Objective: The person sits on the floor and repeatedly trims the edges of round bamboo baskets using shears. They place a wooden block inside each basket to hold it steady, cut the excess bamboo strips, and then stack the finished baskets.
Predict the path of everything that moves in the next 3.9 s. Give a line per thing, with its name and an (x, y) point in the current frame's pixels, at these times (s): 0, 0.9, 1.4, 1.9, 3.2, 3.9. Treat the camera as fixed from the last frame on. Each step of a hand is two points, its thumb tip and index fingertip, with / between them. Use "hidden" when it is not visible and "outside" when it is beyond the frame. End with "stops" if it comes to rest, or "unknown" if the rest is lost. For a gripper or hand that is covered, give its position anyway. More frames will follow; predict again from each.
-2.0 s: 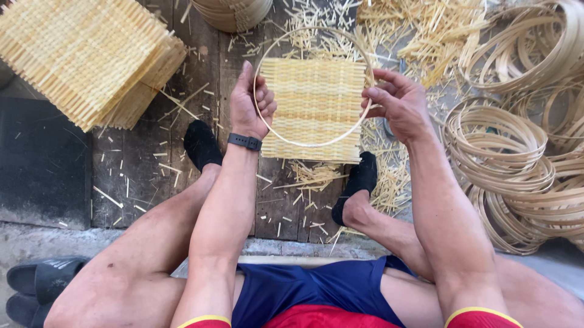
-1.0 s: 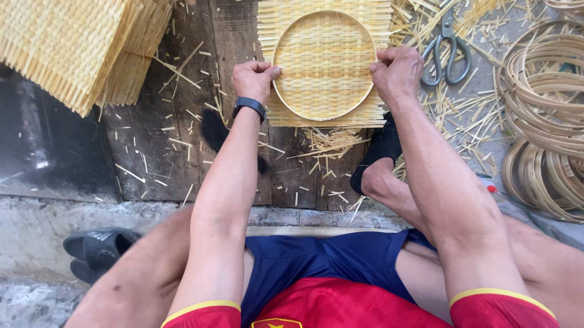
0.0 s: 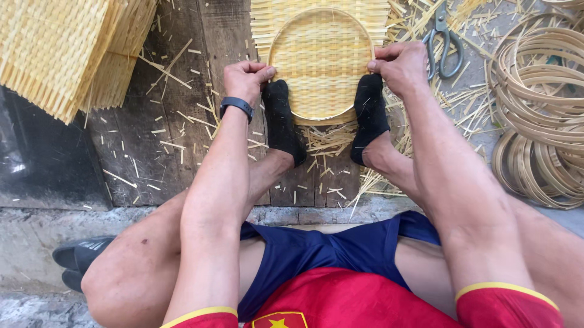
thin bamboo hoop: (321, 65) (326, 66) (327, 66) (324, 69) (318, 82) (336, 67)
woven bamboo mat: (320, 60) (327, 63) (327, 64) (323, 71) (315, 87) (330, 67)
left hand: (273, 69)/(267, 67) (316, 17)/(315, 9) (317, 14)/(316, 7) (320, 8)/(317, 11) (297, 21)/(286, 55) (323, 106)/(321, 93)
right hand: (369, 64)/(377, 50) (310, 109)/(298, 72) (311, 107)/(300, 73) (331, 45)/(334, 17) (351, 27)/(351, 45) (461, 88)/(467, 91)

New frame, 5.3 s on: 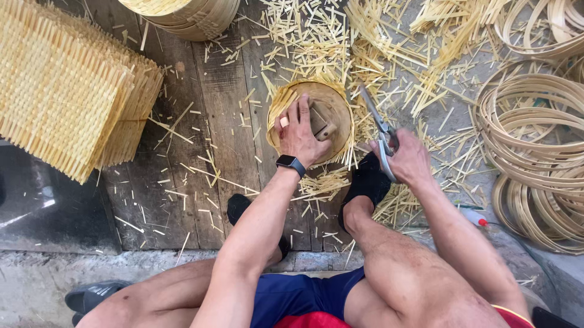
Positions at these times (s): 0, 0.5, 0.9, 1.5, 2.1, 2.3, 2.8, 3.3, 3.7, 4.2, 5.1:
thin bamboo hoop: (312, 123) (313, 121) (315, 124) (322, 129) (318, 128) (321, 129) (321, 127) (317, 130) (313, 132) (313, 129) (311, 135)
woven bamboo mat: (312, 123) (313, 121) (315, 124) (322, 129) (318, 128) (321, 129) (321, 127) (317, 130) (313, 132) (313, 129) (311, 135)
round wooden block with handle: (317, 123) (317, 121) (319, 125) (325, 129) (321, 129) (323, 130) (323, 129) (318, 131) (313, 133) (314, 129) (313, 136)
large metal shears: (381, 130) (379, 111) (376, 108) (372, 105) (374, 106) (365, 100) (363, 98) (370, 103) stops
left hand: (329, 139)/(302, 95) (330, 141)/(311, 95) (321, 151)/(325, 100) (330, 147)/(320, 97) (310, 153)/(339, 111) (309, 153)/(344, 114) (331, 154)/(307, 103) (310, 165)/(326, 108) (317, 159)/(327, 108) (308, 150)/(325, 106) (301, 155)/(335, 133)
right hand: (369, 146)/(391, 149) (387, 118)/(401, 114) (387, 116)/(401, 108) (386, 120)/(403, 106) (385, 110)/(398, 103) (377, 109)/(393, 101) (376, 111)/(394, 96) (384, 109)/(397, 102) (383, 105)/(394, 101) (384, 107)/(395, 101) (385, 110)/(394, 101)

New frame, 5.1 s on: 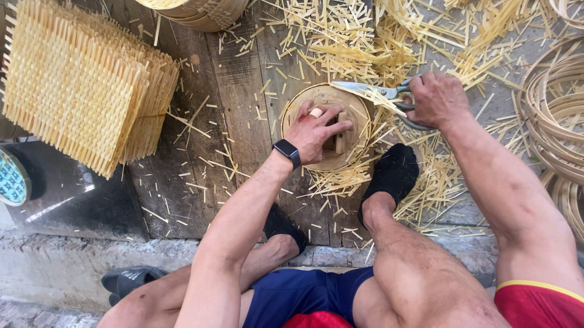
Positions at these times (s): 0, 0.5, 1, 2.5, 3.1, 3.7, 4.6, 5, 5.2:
thin bamboo hoop: (326, 128) (325, 126) (330, 129) (330, 112) (343, 110) (336, 97) (307, 66) outside outside
woven bamboo mat: (326, 128) (325, 126) (330, 129) (330, 112) (343, 110) (334, 94) (307, 66) outside outside
round wooden block with handle: (328, 128) (327, 127) (329, 131) (329, 111) (355, 125) (355, 115) (454, 109) stops
large metal shears: (390, 94) (397, 78) (463, 55) stops
left hand: (315, 148)/(352, 126) (320, 149)/(351, 136) (339, 89)/(335, 84) (301, 134)/(306, 135) (332, 126)/(325, 112) (300, 88)/(307, 90) (297, 120)/(315, 108) (182, 7)/outside (177, 0)/outside
right hand: (410, 99)/(420, 89) (411, 91)/(424, 90) (383, 119)/(390, 109) (359, 135)/(359, 139) (357, 117)/(350, 108) (373, 115)/(358, 106) (437, 114)/(481, 97) (435, 114)/(480, 92) (434, 114)/(480, 91)

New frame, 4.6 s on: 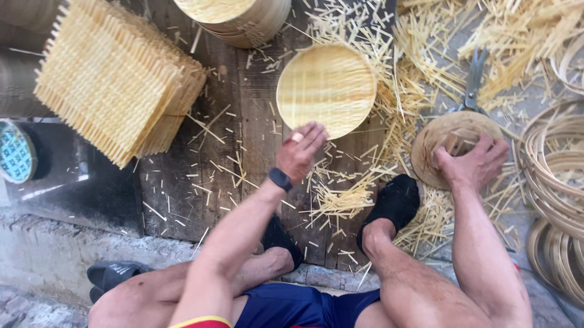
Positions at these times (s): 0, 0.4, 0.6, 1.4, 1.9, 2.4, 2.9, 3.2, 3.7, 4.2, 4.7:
thin bamboo hoop: (326, 91) outside outside outside stops
woven bamboo mat: (326, 91) outside outside outside stops
round wooden block with handle: (456, 149) (454, 148) (453, 149) (450, 143) (335, 139) (331, 134) (331, 134) hidden hidden hidden hidden
woven bamboo mat: (109, 82) (109, 82) (109, 82) (109, 82) (109, 82) (96, 81) (218, 66) (343, 129) (336, 127) stops
left hand: (309, 140)/(328, 131) (220, 24)/(234, 11) (216, 17)/(230, 4) (244, 32)/(238, 5) (298, 120)/(297, 112) (135, 116)/(102, 93) (244, 148)/(244, 131) (339, 192)/(344, 167) (289, 133)/(286, 126) (276, 122)/(260, 111) (259, 116)/(247, 108)
right hand: (440, 151)/(482, 140) (438, 151)/(481, 135) (437, 151)/(480, 135) (445, 146)/(479, 133) (373, 142)/(367, 138) (377, 160)/(373, 159) (415, 137)/(389, 134) (379, 138)/(383, 128) (376, 137)/(382, 129) (521, 160)/(554, 146) outside

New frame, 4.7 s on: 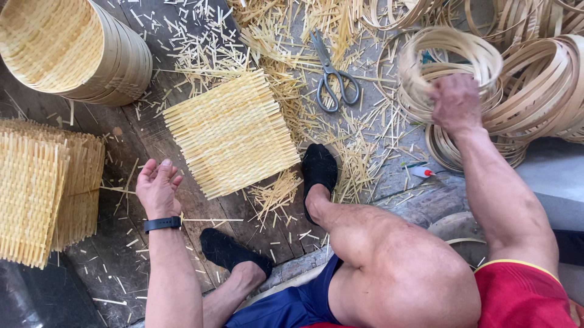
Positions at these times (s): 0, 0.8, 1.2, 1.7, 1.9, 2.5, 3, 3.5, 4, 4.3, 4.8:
thin bamboo hoop: hidden (450, 30) (467, 17) (242, 135) (245, 131) (235, 133) (244, 133) (246, 132) (247, 133) (247, 135) (249, 137)
left hand: (167, 162)/(155, 161) (161, 165)/(152, 162) (159, 160)/(146, 155) (170, 123)/(194, 123) (171, 138)/(191, 135) (178, 141)/(185, 141) (209, 150)/(201, 144) (213, 153)/(205, 147) (212, 154)/(205, 149) (215, 156)/(208, 151) (223, 100)/(221, 95)
right hand: (437, 90)/(442, 89) (428, 73)/(431, 68) (413, 50)/(421, 54) (282, 132)/(286, 100) (273, 69)/(277, 94) (274, 109)/(276, 102) (277, 115)/(278, 108) (276, 109)/(278, 107) (279, 112)/(283, 108) (275, 114)/(280, 110) (247, 186)/(228, 152)

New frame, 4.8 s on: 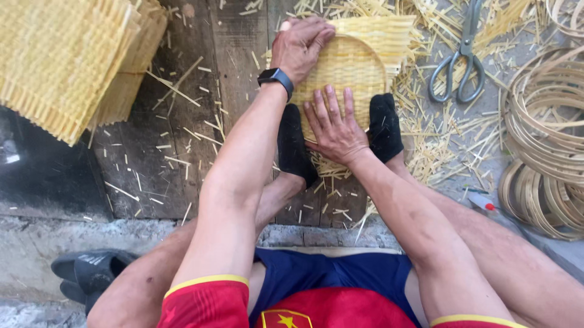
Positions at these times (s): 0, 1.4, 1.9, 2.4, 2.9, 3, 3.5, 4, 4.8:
large metal shears: (464, 53) (464, 53) (464, 53) (464, 53) (464, 53) (464, 53) (439, 79) (374, 109) (390, 97)
woven bamboo mat: (339, 84) (334, 73) (328, 81) (332, 95) (334, 108) (324, 105) (329, 90) (325, 92) (338, 97)
thin bamboo hoop: (336, 91) (331, 87) (325, 89) (327, 94) (326, 100) (318, 99) (318, 94) (318, 95) (331, 101)
left hand: (330, 33)/(329, 26) (328, 33)/(325, 31) (324, 29)/(316, 41) (332, 53)/(319, 46) (305, 132)/(315, 122) (295, 139)/(301, 124) (336, 109)/(292, 60) (333, 118)/(307, 62) (353, 122)/(335, 73)
right hand: (304, 142)/(306, 98) (325, 91)/(331, 63) (348, 25)/(358, 61) (375, 20)/(375, 47) (459, 114)/(470, 114) (437, 112)/(450, 107) (418, 111)/(425, 108) (359, 127)/(363, 136) (400, 105)/(413, 105)

